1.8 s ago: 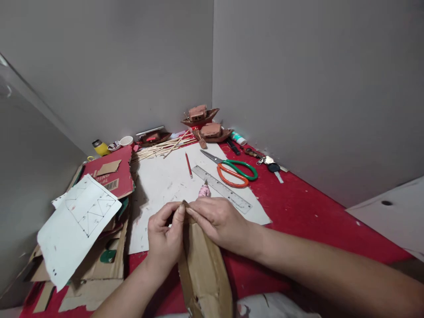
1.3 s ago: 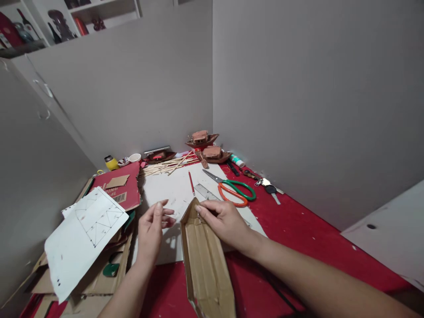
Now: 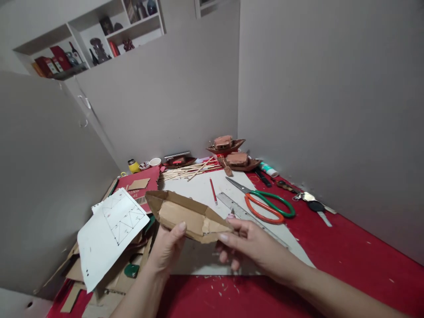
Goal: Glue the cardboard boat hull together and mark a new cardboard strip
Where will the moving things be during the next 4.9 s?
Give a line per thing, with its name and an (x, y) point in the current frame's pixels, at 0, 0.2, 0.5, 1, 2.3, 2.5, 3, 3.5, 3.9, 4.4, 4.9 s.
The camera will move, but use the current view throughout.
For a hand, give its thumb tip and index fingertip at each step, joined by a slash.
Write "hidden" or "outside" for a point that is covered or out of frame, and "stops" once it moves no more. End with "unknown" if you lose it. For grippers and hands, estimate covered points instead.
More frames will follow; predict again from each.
cardboard boat hull: (187, 217) (186, 224) (179, 227) (195, 242) (234, 304) (235, 306) (234, 305) (199, 260) (196, 257) stops
left hand: (185, 221)/(180, 201) (178, 215)/(182, 205) (169, 208)/(176, 204) (186, 215)/(197, 217) (213, 245)/(219, 241) (213, 244)/(220, 241) (213, 240)/(218, 246) (185, 219)/(180, 203) (171, 229)/(168, 223) outside outside
right hand: (215, 235)/(215, 237) (213, 268)/(213, 267) (232, 301)/(236, 299) (227, 219)/(238, 243) (223, 241)/(218, 245) (223, 240)/(220, 249) (222, 239)/(220, 249) (226, 220)/(232, 224) (234, 210)/(243, 227) outside unknown

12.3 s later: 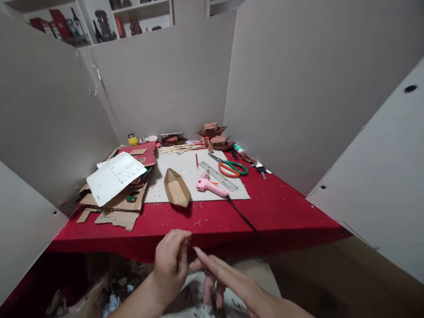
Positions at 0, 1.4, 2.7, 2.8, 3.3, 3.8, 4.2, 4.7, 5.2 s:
pink hot glue gun: (210, 185) (210, 185) (210, 185) (210, 185) (210, 185) (210, 185) (210, 185) (209, 186) (244, 172)
left hand: (182, 243)/(190, 238) outside (196, 165)/(201, 163) (195, 165)/(199, 164) (158, 148)/(159, 148) unknown
right hand: outside/(200, 254) (208, 246)/(205, 246) (209, 174)/(197, 159) (208, 176)/(197, 158) (209, 182)/(200, 169) (210, 163)/(211, 175) (215, 158)/(220, 172) (216, 186)/(213, 182) (248, 172)/(248, 167)

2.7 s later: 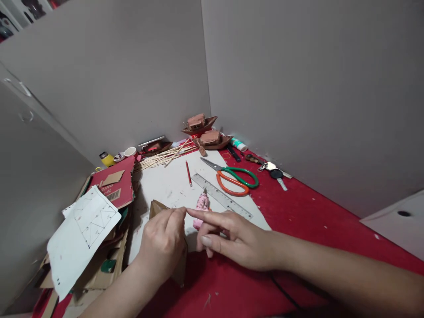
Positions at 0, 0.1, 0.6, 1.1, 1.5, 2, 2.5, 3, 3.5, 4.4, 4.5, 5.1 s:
cardboard boat hull: (166, 234) (166, 234) (166, 234) (166, 234) (169, 240) (169, 243) (172, 251) (198, 262) (198, 262) (197, 267) (199, 267) (204, 270)
pink hot glue gun: (203, 207) (203, 207) (203, 207) (203, 207) (203, 207) (209, 220) (251, 188) (258, 192) stops
left hand: (181, 219)/(188, 214) (179, 218)/(186, 215) (106, 224)/(109, 222) unknown
right hand: (204, 241)/(180, 209) (204, 247)/(180, 209) (207, 269)/(186, 250) (202, 223)/(209, 238) (208, 214)/(221, 230) (220, 233)/(214, 223) (260, 194)/(256, 182) (189, 224)/(188, 224) (193, 226)/(192, 231) (192, 228)/(193, 234) (193, 228)/(195, 234) (194, 231)/(197, 240)

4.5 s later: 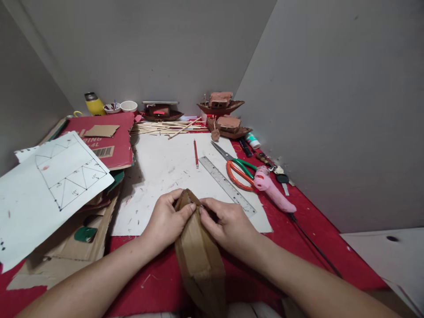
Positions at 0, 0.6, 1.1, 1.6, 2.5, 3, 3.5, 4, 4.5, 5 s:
cardboard boat hull: (198, 250) (203, 253) (203, 247) (202, 242) (200, 246) (198, 248) (192, 236) (215, 220) (227, 222) (173, 188)
left hand: (197, 205)/(196, 208) (196, 205)/(197, 206) (197, 203)/(196, 203) (196, 203)/(199, 204) (192, 203)/(197, 214) (190, 204)/(197, 211) (187, 187)/(198, 195) (204, 208)/(209, 191) (219, 232)/(208, 198) (149, 164)/(184, 177)
right hand: (201, 210)/(199, 216) (200, 213)/(200, 222) (199, 211)/(196, 207) (207, 201)/(200, 201) (202, 202)/(205, 215) (199, 203)/(201, 213) (203, 189)/(202, 191) (215, 181)/(211, 173) (214, 182)/(201, 171) (208, 182)/(199, 187)

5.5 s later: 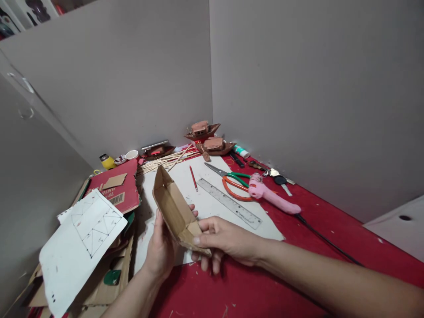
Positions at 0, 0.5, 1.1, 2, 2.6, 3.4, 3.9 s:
cardboard boat hull: (178, 213) (193, 211) (188, 224) stops
left hand: (161, 207)/(184, 204) (137, 204)/(156, 198) (166, 208)/(164, 204) (192, 238)/(195, 231) (187, 240)/(189, 229) (174, 231)/(178, 228) (179, 233)/(183, 231)
right hand: (190, 240)/(190, 245) (214, 200)/(206, 197) (211, 190)/(210, 189) (203, 226)/(193, 239) (210, 280)/(183, 228) outside/(185, 238) (228, 300)/(185, 229)

